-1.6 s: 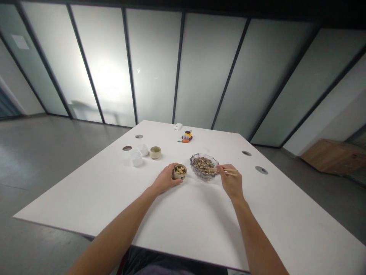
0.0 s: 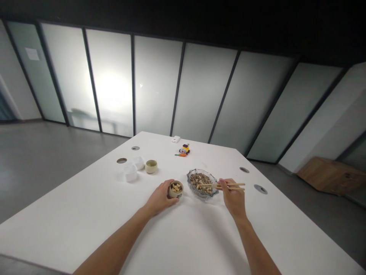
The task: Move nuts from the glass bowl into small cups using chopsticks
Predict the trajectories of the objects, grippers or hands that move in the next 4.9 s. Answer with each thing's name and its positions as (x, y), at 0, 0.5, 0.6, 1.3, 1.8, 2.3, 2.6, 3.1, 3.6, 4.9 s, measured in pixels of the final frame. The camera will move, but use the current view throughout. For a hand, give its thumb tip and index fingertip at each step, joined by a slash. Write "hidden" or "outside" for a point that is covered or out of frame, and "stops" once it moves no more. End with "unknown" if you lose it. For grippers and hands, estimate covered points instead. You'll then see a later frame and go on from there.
right hand: (220, 179)/(218, 184) (212, 184)/(210, 189) (214, 183)/(211, 188) (219, 182)/(213, 185) (226, 179)/(222, 185) (218, 183)/(215, 187) (219, 182)/(217, 187) (220, 182)/(217, 185) (215, 183)/(213, 186) (214, 182)/(212, 184)

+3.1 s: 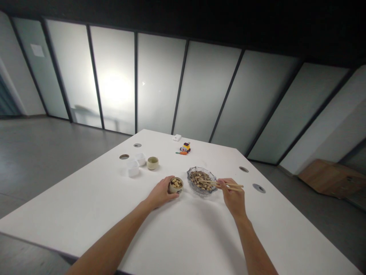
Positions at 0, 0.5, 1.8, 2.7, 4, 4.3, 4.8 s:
pair of wooden chopsticks: (223, 185) (219, 186) (217, 185) (211, 186) (228, 184) (231, 185) (221, 183)
right hand: (220, 180)/(217, 183) (215, 180)/(213, 184) (214, 180)/(212, 182) (211, 179)/(207, 183) (226, 178)/(222, 181) (231, 178)/(227, 184) (219, 180)/(214, 182)

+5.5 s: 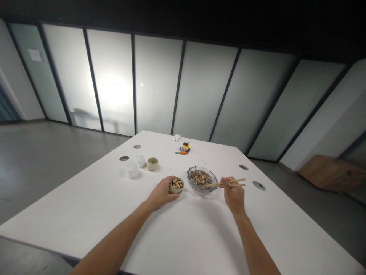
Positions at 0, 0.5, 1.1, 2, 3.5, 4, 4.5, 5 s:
pair of wooden chopsticks: (224, 184) (222, 183) (226, 182) (225, 183) (227, 184) (223, 181) (218, 177) (231, 182)
right hand: (223, 178)/(220, 182) (219, 180)/(216, 182) (225, 178)/(221, 181) (222, 178)/(218, 181) (229, 175)/(224, 176) (221, 175)/(217, 176) (213, 174)/(212, 178) (224, 176)/(223, 175)

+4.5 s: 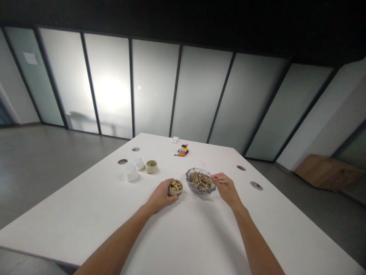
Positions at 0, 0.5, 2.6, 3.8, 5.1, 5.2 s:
pair of wooden chopsticks: (216, 179) (229, 182) (228, 183) (215, 189) stops
small green ceramic cup: (176, 188) (176, 188) hidden (238, 195) stops
small green ceramic cup: (152, 167) (152, 167) (152, 167) hidden (159, 171) (160, 171)
left hand: (176, 198)/(175, 181) (177, 198)/(175, 181) (239, 219)/(238, 200) unknown
right hand: (211, 176)/(211, 179) (222, 177)/(221, 176) (227, 178)/(223, 180) (211, 183)/(207, 186) stops

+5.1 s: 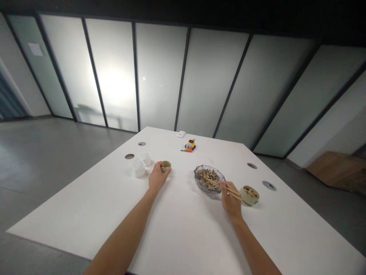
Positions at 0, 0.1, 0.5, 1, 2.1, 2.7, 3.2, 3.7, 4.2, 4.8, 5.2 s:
pair of wooden chopsticks: (223, 188) (224, 188) (223, 188) (222, 187) (223, 185) (222, 185) (222, 185) (222, 186) (222, 185) (226, 185) (232, 185)
small green ceramic cup: (165, 167) (166, 167) (169, 169) (170, 169) (170, 169) (170, 169) (170, 169) (170, 169) (170, 169) (173, 171) (181, 177)
left hand: (169, 168)/(164, 166) (169, 169)/(165, 167) (172, 171)/(168, 167) (172, 172)/(168, 164) (173, 170)/(167, 163) (173, 171)/(167, 163) (173, 171)/(167, 163) (173, 171)/(168, 163) (173, 171)/(167, 163) (176, 173)/(171, 165) (182, 181)/(179, 170)
right hand: (222, 182)/(217, 186) (222, 182)/(217, 186) (221, 182)/(216, 186) (222, 182)/(216, 185) (224, 180)/(217, 181) (224, 180)/(216, 181) (223, 181)/(216, 181) (222, 181)/(215, 181) (222, 181)/(215, 181) (228, 180)/(220, 181) (232, 180)/(226, 182)

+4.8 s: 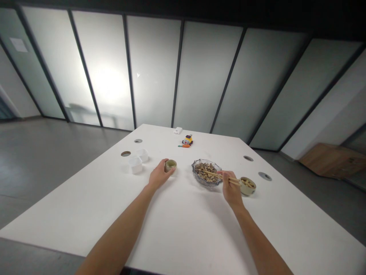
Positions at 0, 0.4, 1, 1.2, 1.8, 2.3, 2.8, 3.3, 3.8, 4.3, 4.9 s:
small green ceramic cup: (170, 167) (178, 172) (183, 176) (183, 176) (186, 178) stops
left hand: (173, 169)/(168, 161) (180, 176)/(177, 165) (185, 181)/(182, 169) (186, 181)/(183, 169) (189, 184)/(186, 172) stops

